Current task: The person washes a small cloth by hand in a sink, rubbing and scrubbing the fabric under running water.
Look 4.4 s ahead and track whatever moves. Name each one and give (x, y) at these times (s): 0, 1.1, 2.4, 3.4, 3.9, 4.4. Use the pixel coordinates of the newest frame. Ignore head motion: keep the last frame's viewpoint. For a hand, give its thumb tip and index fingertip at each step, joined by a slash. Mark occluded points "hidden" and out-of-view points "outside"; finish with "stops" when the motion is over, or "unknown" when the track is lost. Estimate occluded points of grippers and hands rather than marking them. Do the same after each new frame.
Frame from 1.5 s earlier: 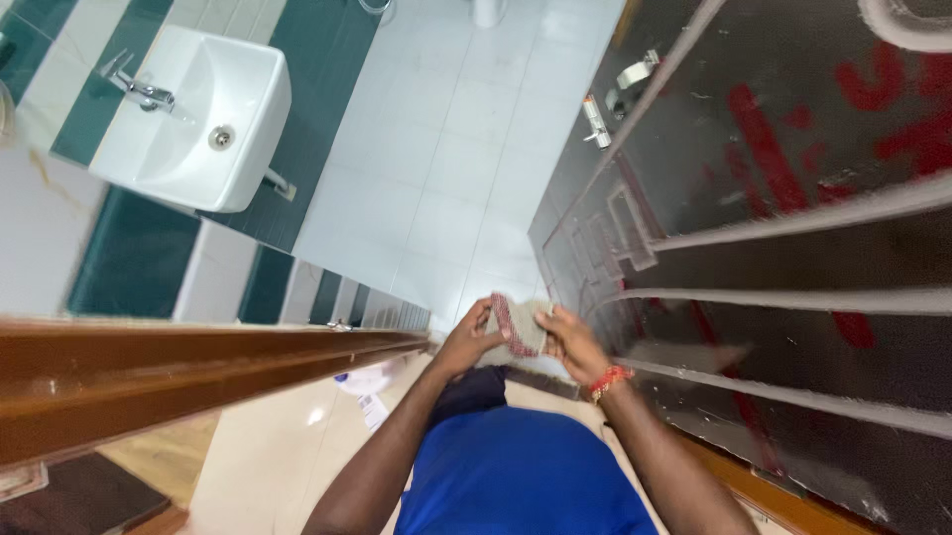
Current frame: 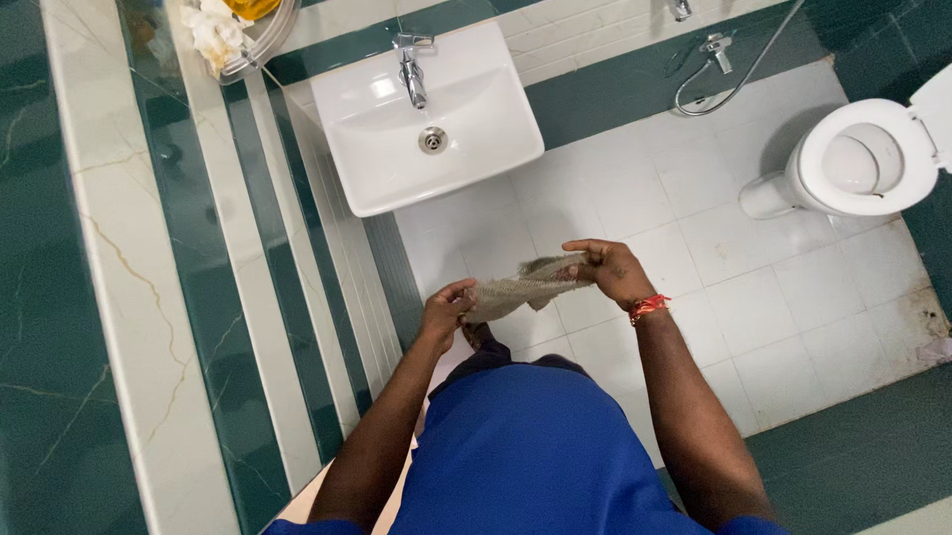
frayed beige cloth with red trim: (521, 288) (343, 2) (253, 29) (226, 33) (220, 32) (268, 52)
left hand: (473, 298)/(473, 282) (254, 11)/(246, 11) (276, 76)/(253, 51) (231, 52)/(219, 45) (233, 53)/(222, 50) (310, 73)/(298, 69)
right hand: (566, 269)/(559, 243) outside (297, 91)/(275, 53) (275, 86)/(256, 60) (276, 87)/(257, 59) (327, 72)/(312, 67)

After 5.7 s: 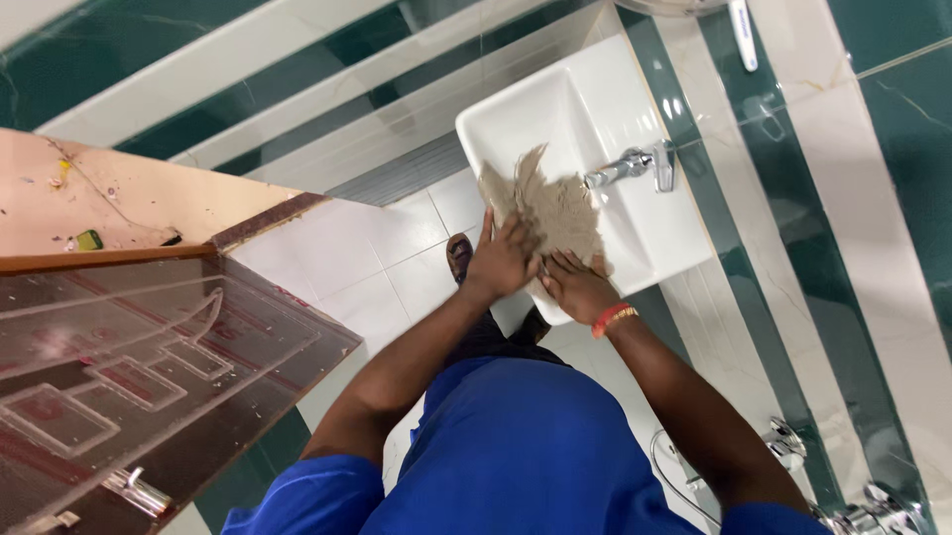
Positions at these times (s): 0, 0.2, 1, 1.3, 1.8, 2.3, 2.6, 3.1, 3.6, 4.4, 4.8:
frayed beige cloth with red trim: (550, 218) (561, 251) (551, 152) (560, 172) (564, 232) (530, 160) (547, 166) (561, 252) (572, 221) (589, 267) (597, 251)
left hand: (538, 259)/(538, 234) (548, 302)/(548, 277) (552, 199)/(548, 155) (549, 217)/(541, 188) (531, 276)/(545, 248) (494, 200)/(518, 164) (516, 207)/(543, 180) (535, 293)/(559, 268) (537, 234)/(555, 221) (544, 303)/(577, 282) (554, 292)/(584, 266)
right hand: (545, 280)/(546, 258) (567, 304)/(575, 290) (550, 206)/(556, 166) (556, 239)/(558, 210) (540, 294)/(561, 246) (506, 216)/(524, 172) (515, 226)/(536, 180) (562, 311)/(562, 274) (535, 275)/(562, 237) (565, 329)/(582, 294) (557, 306)/(584, 273)

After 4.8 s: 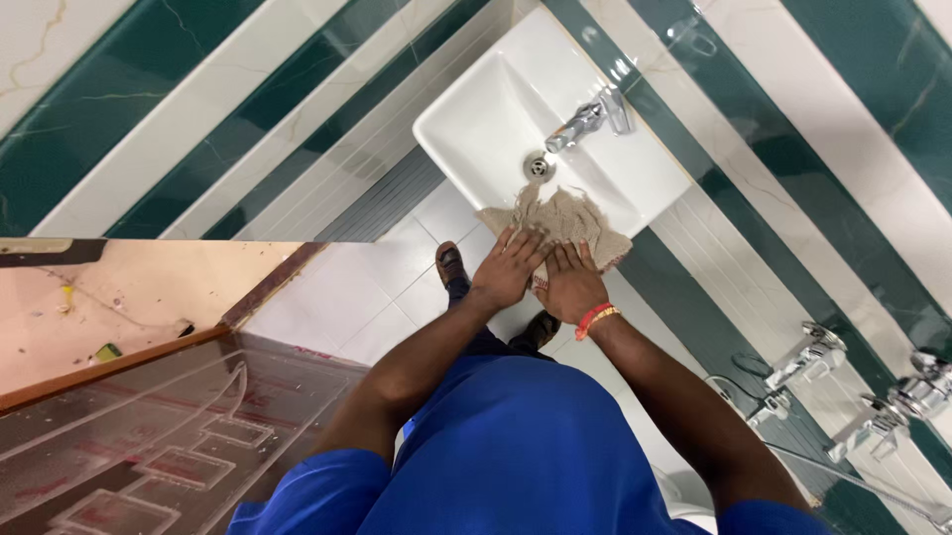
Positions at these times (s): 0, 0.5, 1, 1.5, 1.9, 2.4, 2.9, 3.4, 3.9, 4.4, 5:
frayed beige cloth with red trim: (556, 224) (519, 168) (532, 208) (540, 206) (504, 167) (496, 185) (495, 219) (463, 169) (479, 191) (501, 226) (500, 176)
left hand: (529, 275)/(548, 243) (490, 194)/(502, 176) (511, 275)/(524, 227) (542, 257)/(534, 232) (512, 197)/(502, 170) (513, 226)/(498, 193) (499, 263)/(487, 241) (461, 187)/(455, 162) (472, 232)/(469, 201) (473, 281)/(491, 244) (458, 227)/(480, 181)
right hand: (536, 288)/(553, 249) (492, 223)/(507, 182) (521, 278)/(531, 235) (549, 256)/(547, 235) (519, 211)/(511, 178) (521, 236)/(513, 205) (513, 261)/(508, 241) (474, 207)/(466, 184) (485, 244)/(482, 211) (503, 286)/(504, 244) (485, 228)/(490, 179)

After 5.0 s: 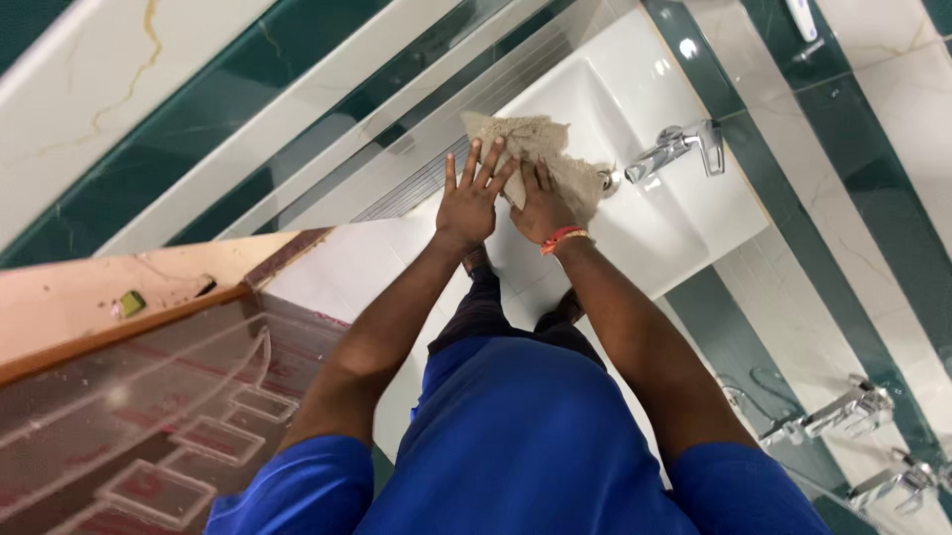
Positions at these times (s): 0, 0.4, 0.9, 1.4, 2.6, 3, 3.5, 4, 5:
frayed beige cloth with red trim: (535, 156) (556, 218) (580, 237) (570, 201) (571, 224) (539, 159) (531, 170) (525, 219) (501, 144)
left hand: (486, 205)/(514, 160) (526, 247)/(544, 220) (550, 268)/(572, 245) (531, 219)/(553, 206) (524, 254)/(556, 236) (497, 190)/(525, 169) (499, 230)/(522, 185) (529, 263)/(523, 235) (516, 206)/(505, 157)
right hand: (512, 209)/(524, 158) (539, 276)/(554, 233) (550, 291)/(579, 256) (533, 248)/(562, 212) (542, 284)/(564, 240) (512, 225)/(532, 174) (515, 245)/(526, 194) (540, 275)/(533, 244) (522, 213)/(516, 164)

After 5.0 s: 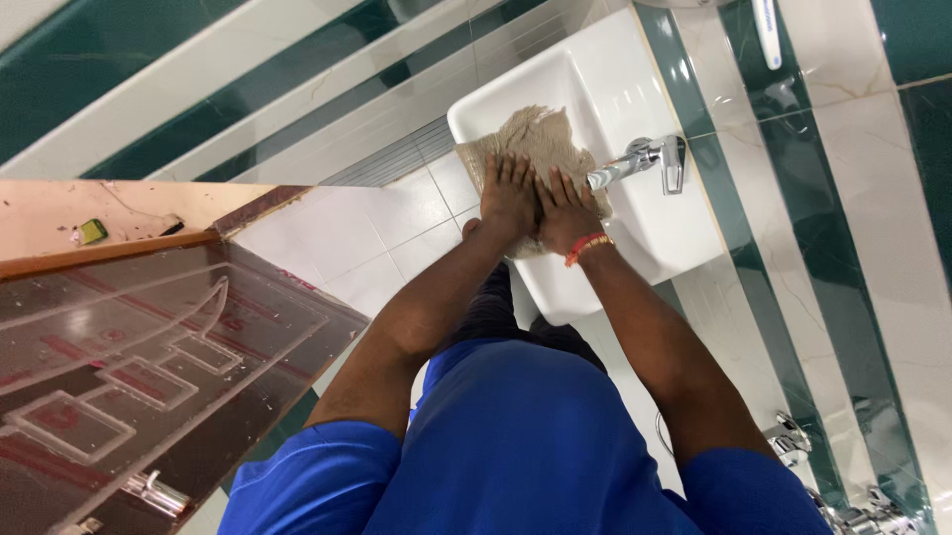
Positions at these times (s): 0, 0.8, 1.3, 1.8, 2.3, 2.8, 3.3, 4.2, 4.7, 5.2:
frayed beige cloth with red trim: (531, 156) (526, 207) (500, 157) (500, 195) (509, 246) (485, 240) (483, 207) (504, 209) (530, 236) (532, 208)
left hand: (536, 223)/(533, 170) (535, 252)/(526, 216) (514, 205)/(510, 150) (507, 234)/(502, 193) (502, 278)/(494, 248) (483, 282)/(478, 242) (477, 242)/(476, 202) (495, 253)/(495, 208) (509, 296)/(522, 250) (491, 235)/(518, 199)
right hand: (538, 228)/(540, 179) (539, 251)/(538, 219) (516, 203)/(520, 160) (519, 245)/(520, 205) (519, 284)/(522, 256) (474, 305)/(495, 258) (461, 258)/(484, 213) (493, 273)/(508, 228) (505, 288)/(533, 251) (494, 244)/(525, 211)

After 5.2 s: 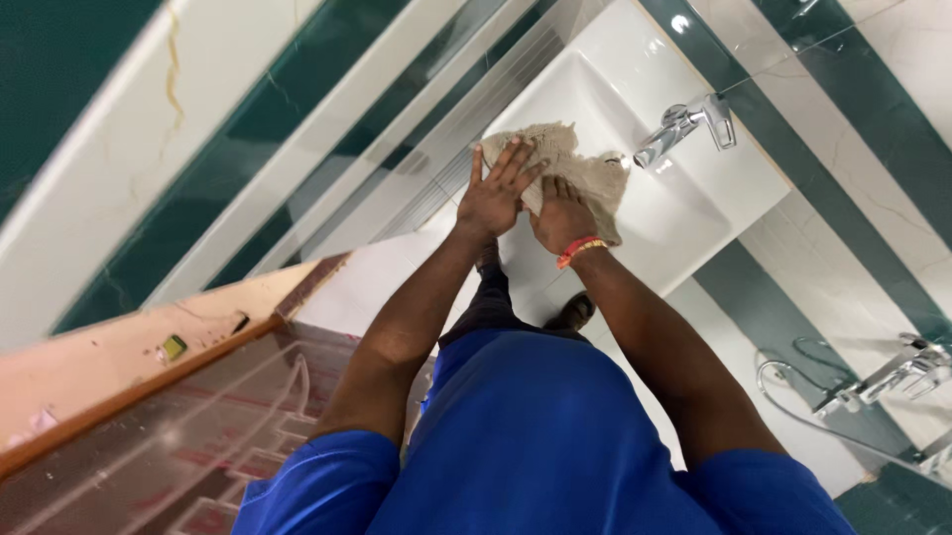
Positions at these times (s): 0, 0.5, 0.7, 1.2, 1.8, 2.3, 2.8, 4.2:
frayed beige cloth with red trim: (556, 168) (565, 180) (588, 212) (622, 224) (591, 175) (565, 168) (564, 185) (546, 182)
left hand: (527, 205)/(542, 163) (539, 225)/(550, 175) (559, 264)/(579, 218) (599, 277)/(611, 238) (538, 204)/(566, 179) (534, 215)/(548, 170) (582, 260)/(559, 205) (561, 218)/(541, 177)
right hand: (532, 214)/(551, 176) (546, 232)/(559, 188) (579, 267)/(591, 226) (627, 277)/(627, 244) (560, 231)/(580, 184) (538, 230)/(561, 181) (576, 247)/(572, 202) (558, 232)/(561, 191)

